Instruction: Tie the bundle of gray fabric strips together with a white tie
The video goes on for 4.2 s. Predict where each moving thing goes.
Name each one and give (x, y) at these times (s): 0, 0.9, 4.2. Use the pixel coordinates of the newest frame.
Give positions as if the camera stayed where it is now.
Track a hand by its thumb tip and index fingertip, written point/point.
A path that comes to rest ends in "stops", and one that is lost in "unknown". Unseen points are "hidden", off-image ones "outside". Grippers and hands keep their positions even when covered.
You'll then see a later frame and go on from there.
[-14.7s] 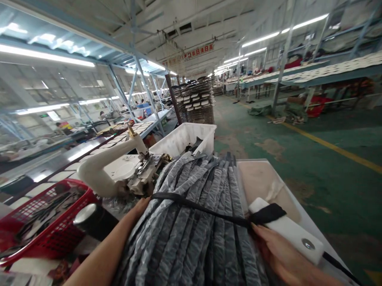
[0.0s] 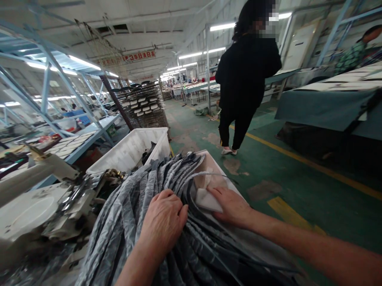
bundle of gray fabric strips: (158, 222) (160, 225) (167, 225)
white fabric tie: (206, 199) (200, 182) (184, 165)
left hand: (187, 204)/(184, 216) (187, 205)/(184, 216) (36, 249)/(46, 256)
right hand: (216, 214)/(207, 190) (208, 181)/(207, 184) (183, 163)/(187, 166)

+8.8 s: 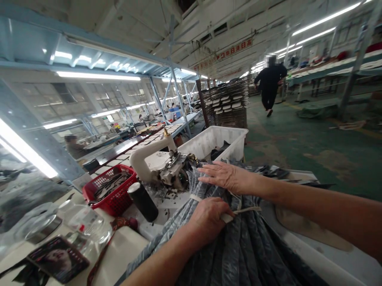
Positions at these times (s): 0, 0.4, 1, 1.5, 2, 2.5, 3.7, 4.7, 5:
bundle of gray fabric strips: (233, 230) (231, 225) (233, 226) (233, 220) (233, 224) (233, 224) (233, 226) (232, 222) (241, 221)
white fabric tie: (234, 214) (229, 209) (233, 206) (235, 208) (236, 209) (236, 206) (235, 201) (234, 202) (250, 196)
left hand: (228, 217)/(234, 218) (228, 213)/(234, 213) (227, 210)/(229, 209) (227, 212)/(231, 211) (230, 214)/(232, 212) (230, 209)/(232, 209) (229, 206)/(231, 205) (216, 199)/(210, 208) (242, 184)/(252, 199)
right hand: (222, 182)/(201, 180) (201, 188)/(198, 189) (220, 174)/(207, 169) (240, 196)/(227, 195) (250, 187)/(236, 182) (217, 181)/(208, 178) (246, 194)/(247, 199) (262, 201)/(267, 213) (259, 201)/(261, 210)

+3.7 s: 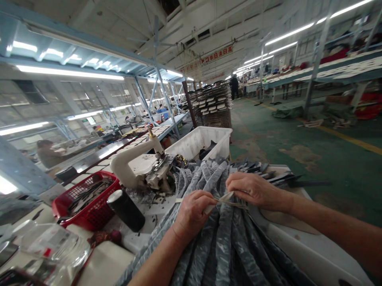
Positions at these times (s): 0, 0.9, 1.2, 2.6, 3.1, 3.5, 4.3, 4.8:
bundle of gray fabric strips: (220, 226) (219, 222) (227, 220) (219, 234) (224, 238) (223, 235) (214, 234) (214, 234)
white fabric tie: (221, 200) (220, 202) (234, 194) (220, 202) (202, 184) (206, 184) (205, 182) (205, 202)
left hand: (216, 206)/(218, 205) (202, 201)/(197, 211) (227, 182)/(236, 197) (201, 182)/(206, 194) (202, 178)/(204, 190) (202, 175)/(199, 185) (183, 176)/(188, 182) (186, 180)/(187, 192)
right hand: (231, 192)/(232, 198) (246, 198)/(251, 209) (243, 198)/(246, 207) (248, 188)/(260, 201) (194, 157)/(198, 160) (209, 167)/(206, 165) (203, 178)/(201, 179) (211, 190)/(210, 195)

